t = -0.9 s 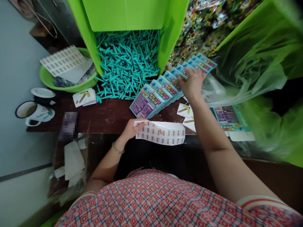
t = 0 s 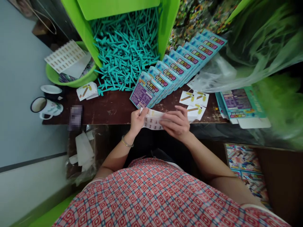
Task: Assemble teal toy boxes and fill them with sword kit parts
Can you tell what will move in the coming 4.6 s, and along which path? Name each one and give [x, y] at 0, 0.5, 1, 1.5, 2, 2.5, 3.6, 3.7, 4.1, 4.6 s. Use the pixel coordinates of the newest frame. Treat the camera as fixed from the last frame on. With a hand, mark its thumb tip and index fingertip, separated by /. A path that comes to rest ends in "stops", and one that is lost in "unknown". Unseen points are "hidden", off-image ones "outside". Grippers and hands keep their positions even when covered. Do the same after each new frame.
white sticker sheet: [154, 120] [162, 121] [165, 124] [167, 117] [160, 119] [164, 127] [163, 122] [163, 120] [166, 127] [162, 124]
left hand: [148, 106]/[147, 115] [149, 106]/[147, 116] [150, 111]/[149, 118] [150, 106]/[150, 115] [153, 107]/[154, 113] [155, 109]/[146, 119] [150, 103]/[141, 114] [150, 103]/[141, 115] [152, 104]/[143, 115] [147, 106]/[141, 116]
right hand: [160, 119]/[159, 119] [165, 103]/[165, 92] [181, 51]/[188, 38] [188, 43]/[193, 49] [154, 109]/[152, 109] [158, 104]/[158, 95] [200, 44]/[210, 36] [196, 44]/[205, 33] [152, 101]/[153, 104] [202, 38]/[203, 42]

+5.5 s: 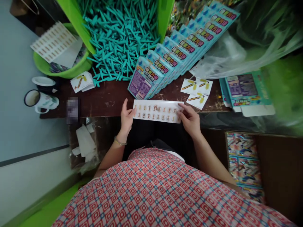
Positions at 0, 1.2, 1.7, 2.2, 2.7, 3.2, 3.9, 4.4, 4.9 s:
white sticker sheet: [158, 111] [155, 115] [157, 118] [157, 124] [157, 127] [158, 126] [157, 121] [164, 121] [160, 122]
small gold sticker: hidden hidden hidden hidden hidden hidden [177, 105] [167, 107] [198, 78]
left hand: [138, 107]/[127, 99] [140, 109]/[136, 105] [155, 114]/[149, 116] [157, 118]/[152, 119] [156, 117]/[156, 120] [155, 117]/[157, 121] [149, 113]/[150, 118] [166, 114]/[167, 111] [158, 114]/[160, 115]
right hand: [177, 112]/[177, 104] [175, 110]/[174, 112] [179, 107]/[181, 116] [156, 116]/[156, 117] [159, 115]/[159, 117] [159, 115]/[157, 112] [182, 103]/[180, 104] [169, 103]/[169, 103] [204, 74]/[205, 76]

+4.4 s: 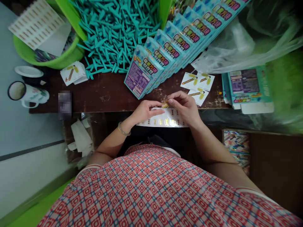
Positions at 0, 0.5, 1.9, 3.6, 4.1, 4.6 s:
white sticker sheet: [162, 119] [175, 112] [147, 88] [147, 52] [75, 60] [67, 19]
row of teal toy boxes: [184, 44] [184, 44] [184, 44] [184, 44] [173, 41] [170, 42]
small gold sticker: [165, 104] [201, 73] hidden hidden hidden hidden
left hand: [164, 111]/[165, 108] [156, 112]/[158, 112] [153, 109]/[155, 106] [118, 105]/[120, 99] [83, 81]/[65, 72] [147, 93]/[143, 91]
right hand: [168, 100]/[168, 100] [207, 69]/[209, 71] [153, 103]/[154, 105] outside outside outside/[215, 11]

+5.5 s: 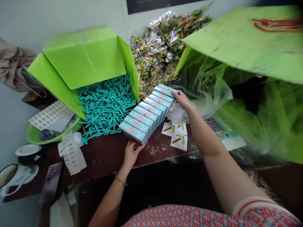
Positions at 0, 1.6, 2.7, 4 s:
row of teal toy boxes: [150, 114] [151, 111] [146, 118] [157, 105]
left hand: [142, 145]/[139, 147] [135, 93]/[130, 98] [139, 147]/[126, 135] unknown

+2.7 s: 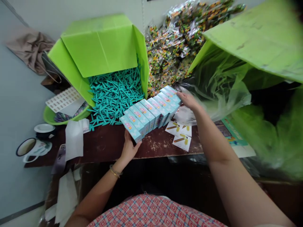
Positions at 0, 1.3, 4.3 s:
row of teal toy boxes: [151, 113] [166, 101] [128, 140]
right hand: [175, 91]/[174, 98] [143, 126]/[137, 113] [172, 134]/[167, 123]

